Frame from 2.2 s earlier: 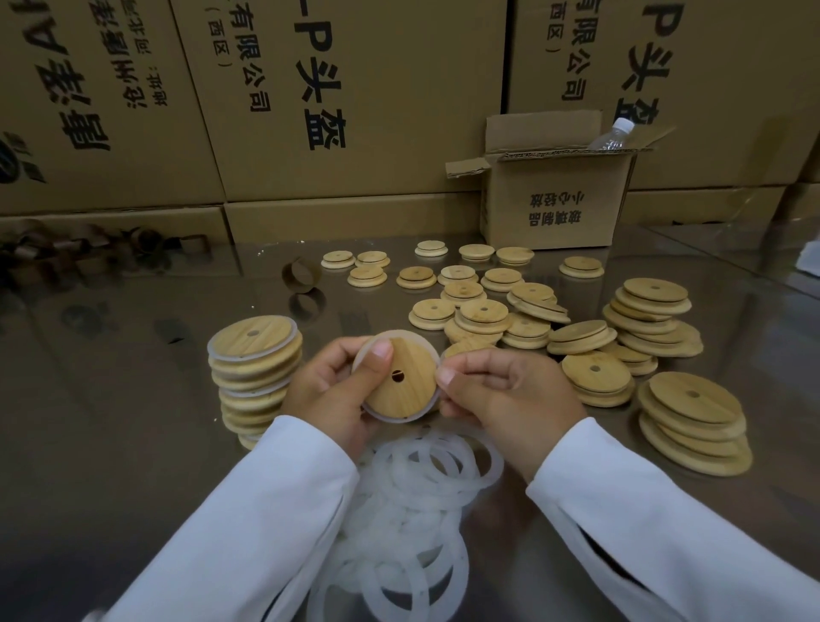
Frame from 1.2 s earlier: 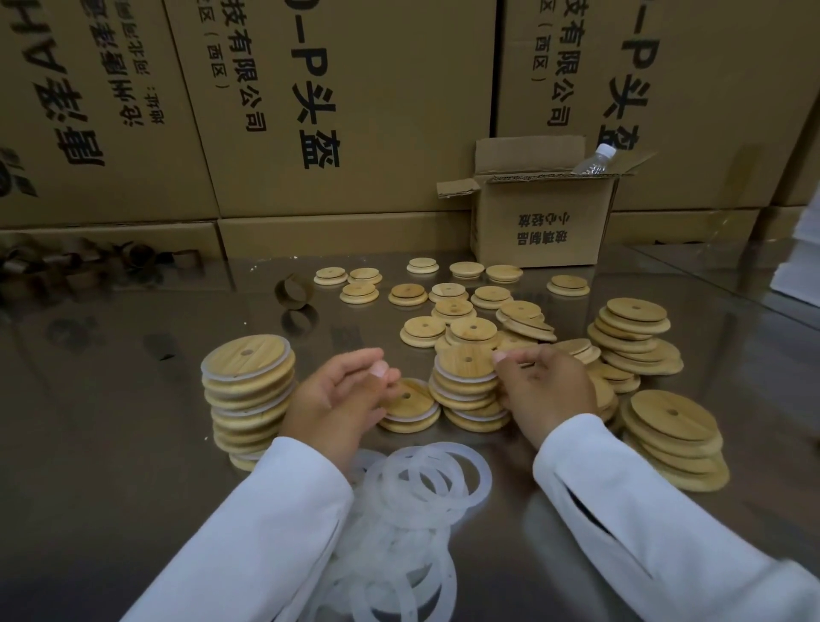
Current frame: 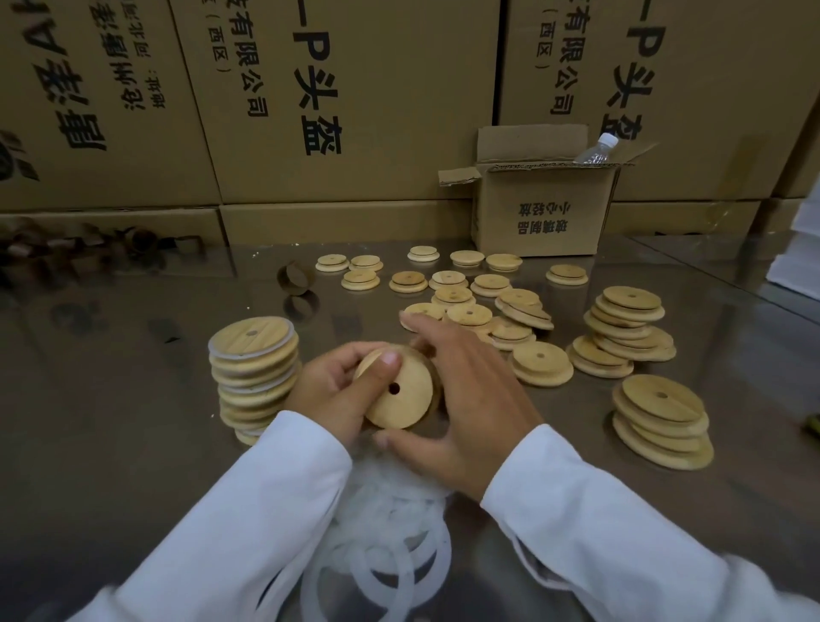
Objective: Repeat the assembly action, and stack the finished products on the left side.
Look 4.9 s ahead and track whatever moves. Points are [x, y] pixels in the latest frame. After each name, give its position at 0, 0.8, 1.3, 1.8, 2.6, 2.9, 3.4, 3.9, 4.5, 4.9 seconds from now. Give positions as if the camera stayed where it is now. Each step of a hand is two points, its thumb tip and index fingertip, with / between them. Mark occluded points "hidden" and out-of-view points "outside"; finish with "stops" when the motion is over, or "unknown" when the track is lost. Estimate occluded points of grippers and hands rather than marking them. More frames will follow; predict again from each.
wooden disc with center hole: [397, 387] [382, 367] [408, 379] [408, 382] [404, 377] [399, 372] [410, 368] [403, 380] stops
translucent plastic ring: hidden [429, 428] [411, 379] [410, 379] [409, 372] [406, 367] [413, 363] [409, 378] [413, 385] [409, 385]
left hand: [398, 358]/[411, 351] [362, 335]/[382, 337] [403, 367]/[420, 347] [400, 365]/[425, 346] [396, 360]/[412, 348] [390, 355]/[408, 341] [401, 365]/[404, 343] [404, 370]/[411, 357] [414, 381]/[412, 368] [407, 378]/[404, 368]
right hand: [371, 441]/[394, 313] [423, 389]/[429, 393] [431, 350]/[432, 354] [431, 349]/[431, 355] [442, 345]/[440, 354] [437, 343]/[438, 353] [445, 340]/[446, 349] [438, 340]/[437, 350] [433, 349]/[433, 359] [436, 349]/[439, 357]

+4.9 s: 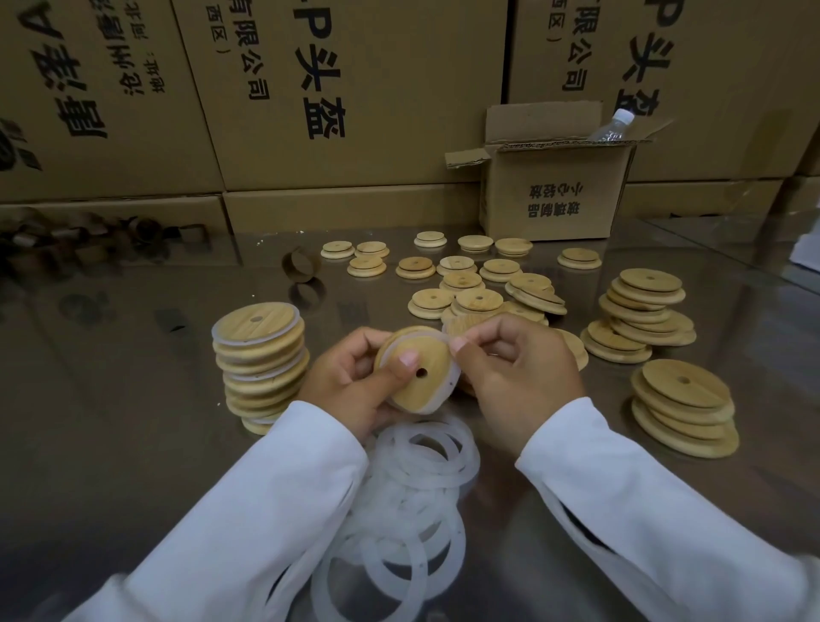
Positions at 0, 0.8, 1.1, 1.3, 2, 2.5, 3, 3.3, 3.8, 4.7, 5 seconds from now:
wooden disc with center hole: [419, 371] [423, 373] [417, 369] [420, 363] [423, 376] [429, 384] [427, 382] [424, 381] [419, 377] [415, 368] [412, 365]
left hand: [418, 363]/[414, 353] [422, 362]/[420, 352] [416, 353]/[412, 344] [412, 349]/[411, 345] [416, 353]/[410, 357] [434, 374]/[425, 355] [428, 369]/[423, 353] [425, 368]/[420, 353] [412, 358]/[419, 347] [407, 342]/[405, 342] [402, 338]/[403, 338]
right hand: [447, 333]/[451, 341] [456, 334]/[449, 345] [437, 336]/[446, 342] [436, 333]/[445, 342] [462, 345]/[456, 353] [435, 339]/[435, 349] [438, 335]/[441, 342] [446, 335]/[450, 352] [440, 328]/[443, 344] [450, 331]/[455, 345] [451, 334]/[449, 343]

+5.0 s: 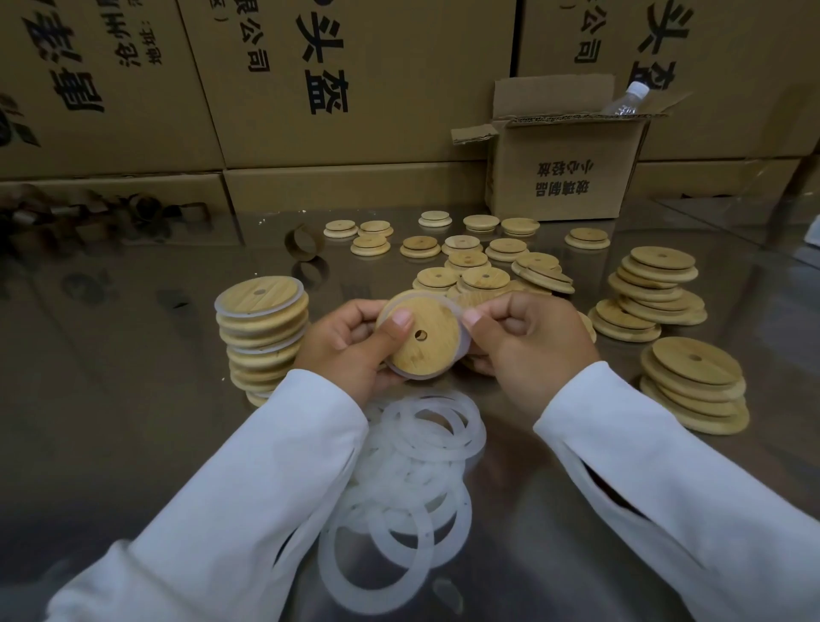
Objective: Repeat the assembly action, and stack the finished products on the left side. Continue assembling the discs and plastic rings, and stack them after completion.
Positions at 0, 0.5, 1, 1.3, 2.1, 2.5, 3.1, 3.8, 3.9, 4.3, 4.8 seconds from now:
wooden disc with center hole: [420, 335] [409, 319] [497, 280] [503, 287] [479, 282] stops
translucent plastic ring: [423, 335] [410, 322] [498, 282] [503, 289] [480, 288] stops
wooden disc with center hole: [582, 327] [582, 327] hidden hidden [557, 330] [553, 266] [396, 302] [396, 325] [412, 333] [430, 344] [430, 341]
translucent plastic ring: hidden hidden hidden hidden hidden hidden [441, 423] [428, 356] [436, 335] stops
left hand: [409, 313]/[409, 312] [398, 305]/[402, 305] [400, 302]/[403, 294] [402, 302]/[406, 294] [401, 302]/[407, 298] [397, 299]/[405, 296] [392, 298]/[391, 285] [393, 299]/[406, 293] [401, 297]/[421, 300] [426, 321]/[445, 310] [428, 318]/[444, 299]
right hand: [458, 309]/[456, 318] [452, 314]/[450, 322] [522, 277]/[536, 271] [514, 291]/[527, 282] [529, 334]/[576, 299] [529, 293]/[568, 236] [442, 364]/[450, 348] [446, 330]/[448, 334] [457, 306]/[456, 310] stops

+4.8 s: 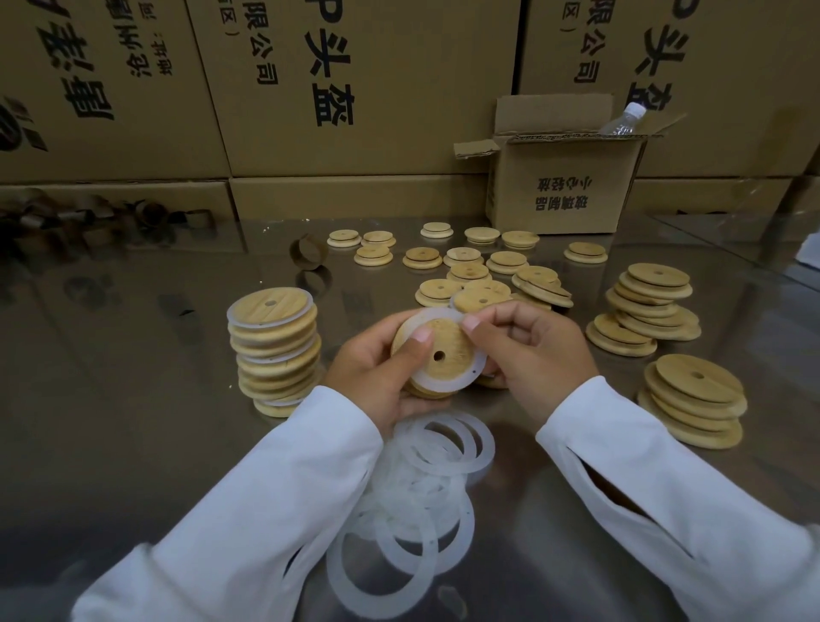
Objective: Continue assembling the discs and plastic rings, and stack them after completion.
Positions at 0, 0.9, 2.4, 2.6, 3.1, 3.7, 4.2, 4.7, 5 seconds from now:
wooden disc with center hole: [437, 355] [434, 348] [420, 339] [425, 335] [450, 333] [434, 346] [437, 360] [428, 369] [422, 362]
translucent plastic ring: [439, 350] [433, 343] [421, 335] [423, 331] [450, 332] [434, 345] [438, 360] [432, 369] [425, 362]
left hand: [433, 332]/[449, 313] [426, 327]/[440, 317] [404, 311]/[423, 308] [409, 316]/[422, 299] [437, 345]/[427, 321] [427, 345]/[428, 328] [446, 361]/[437, 339] [436, 347]/[438, 336] [429, 339]/[432, 334]
right hand: [458, 318]/[459, 324] [457, 318]/[459, 322] [452, 318]/[450, 325] [451, 320]/[460, 316] [481, 304]/[483, 311] [471, 312]/[471, 320] [462, 316]/[463, 328] [459, 329]/[461, 337] [446, 328]/[456, 325]

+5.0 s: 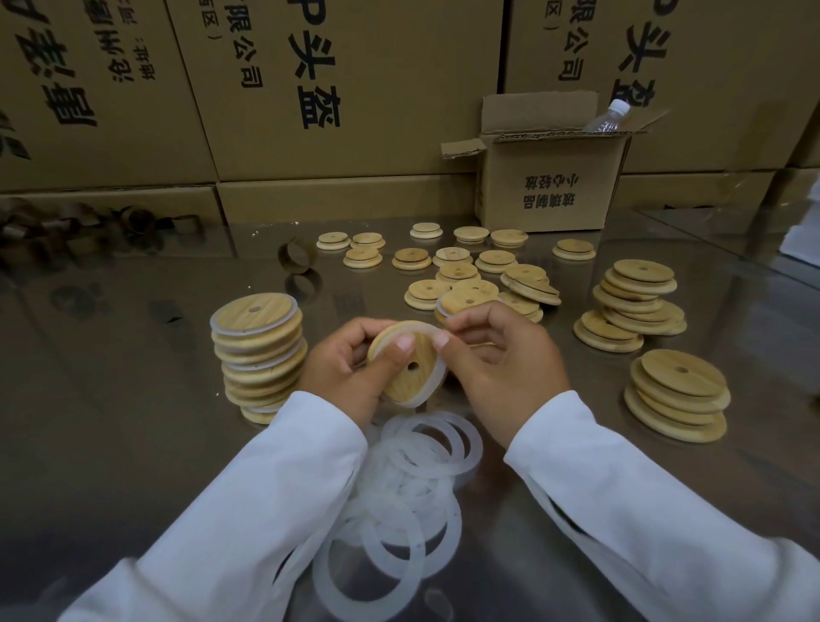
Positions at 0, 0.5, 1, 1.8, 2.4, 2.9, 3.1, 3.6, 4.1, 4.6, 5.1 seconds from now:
wooden disc with center hole: [407, 364] [405, 358] [398, 353] [396, 350] [393, 344] [399, 361] [397, 360] [392, 353] [396, 351] [395, 352] [384, 342]
translucent plastic ring: [410, 364] [408, 358] [400, 353] [398, 350] [394, 344] [400, 361] [398, 360] [393, 353] [396, 351] [395, 352] [386, 342]
left hand: [413, 342]/[417, 336] [405, 336]/[411, 325] [397, 327]/[402, 318] [386, 323]/[396, 316] [383, 316]/[388, 312] [412, 331]/[414, 324] [410, 334]/[416, 327] [399, 326]/[406, 319] [408, 329]/[411, 321] [410, 329]/[403, 320] [371, 317]/[389, 321]
right hand: [431, 330]/[440, 327] [439, 327]/[442, 344] [435, 328]/[438, 343] [434, 332]/[434, 348] [421, 338]/[432, 337] [423, 336]/[429, 346] [431, 337]/[434, 348] [422, 344]/[427, 340] [431, 333]/[423, 321] [430, 335]/[422, 336] [423, 342]/[409, 315]

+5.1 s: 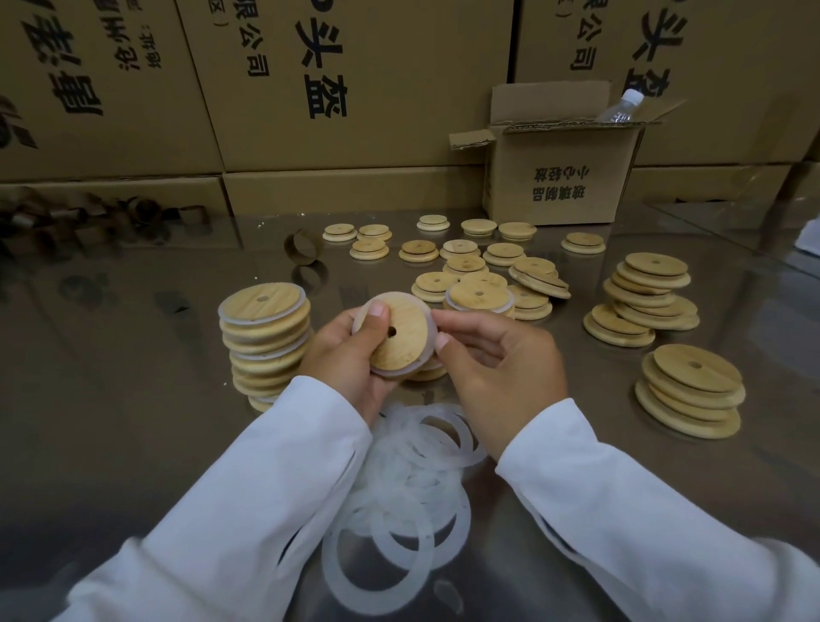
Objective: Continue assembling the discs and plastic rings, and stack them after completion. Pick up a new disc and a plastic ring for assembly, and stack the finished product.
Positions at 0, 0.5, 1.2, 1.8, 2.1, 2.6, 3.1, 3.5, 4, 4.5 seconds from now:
wooden disc with center hole: [393, 333] [393, 336] [493, 274] [551, 345] [551, 345] [551, 345] [551, 345] [551, 345] hidden hidden
translucent plastic ring: [395, 333] [393, 336] [493, 274] [551, 345] [551, 345] [551, 345] [551, 345] [551, 345] hidden hidden
wooden disc with center hole: [694, 372] [694, 372] [694, 372] [694, 372] [694, 372] [690, 363] [449, 354] [408, 329] [444, 348] [454, 352]
translucent plastic ring: hidden hidden hidden hidden hidden hidden hidden [441, 440] [457, 351] [454, 347]
left hand: [379, 308]/[397, 313] [398, 298]/[395, 297] [394, 299]/[399, 281] [440, 359]/[451, 343] [419, 357]/[428, 338] [408, 336]/[420, 318] [436, 330]/[447, 332] [395, 303]/[412, 306] [410, 298]/[452, 315] [439, 333]/[462, 311]
right hand: [432, 334]/[419, 306] [429, 341]/[427, 322] [515, 266]/[522, 254] [574, 326]/[565, 317] [578, 322]/[583, 289] [632, 361]/[694, 339] [414, 405]/[443, 275] [435, 399]/[440, 399] [477, 317]/[483, 317] [479, 313]/[481, 317]

